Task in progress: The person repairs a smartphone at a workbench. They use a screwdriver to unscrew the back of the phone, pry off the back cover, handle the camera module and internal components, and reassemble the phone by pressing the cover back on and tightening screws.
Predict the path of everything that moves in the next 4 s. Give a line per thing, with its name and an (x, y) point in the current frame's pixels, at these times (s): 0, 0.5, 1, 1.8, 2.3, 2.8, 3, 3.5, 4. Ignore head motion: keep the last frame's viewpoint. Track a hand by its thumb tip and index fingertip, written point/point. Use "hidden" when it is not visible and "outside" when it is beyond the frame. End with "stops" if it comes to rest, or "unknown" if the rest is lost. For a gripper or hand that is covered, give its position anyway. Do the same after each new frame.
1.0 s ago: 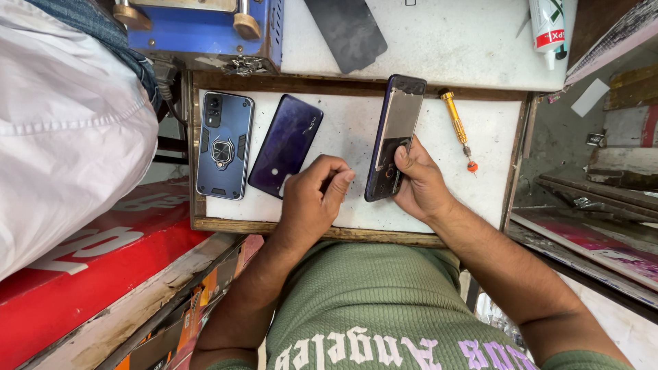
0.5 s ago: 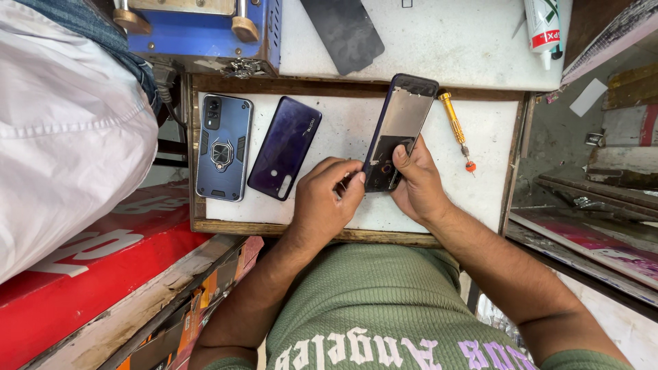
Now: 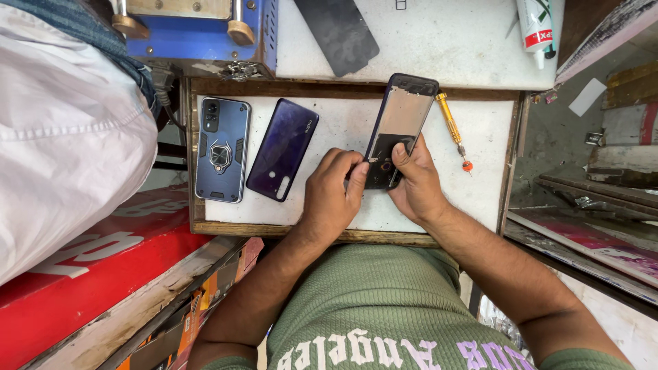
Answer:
left hand: (366, 166)/(362, 161) (367, 159)/(362, 157) (357, 170)/(355, 159) (357, 175)/(357, 160) (357, 175)/(357, 159) (358, 178)/(361, 158) (364, 174)/(364, 159) (366, 174)/(366, 161) (361, 178)/(359, 169)

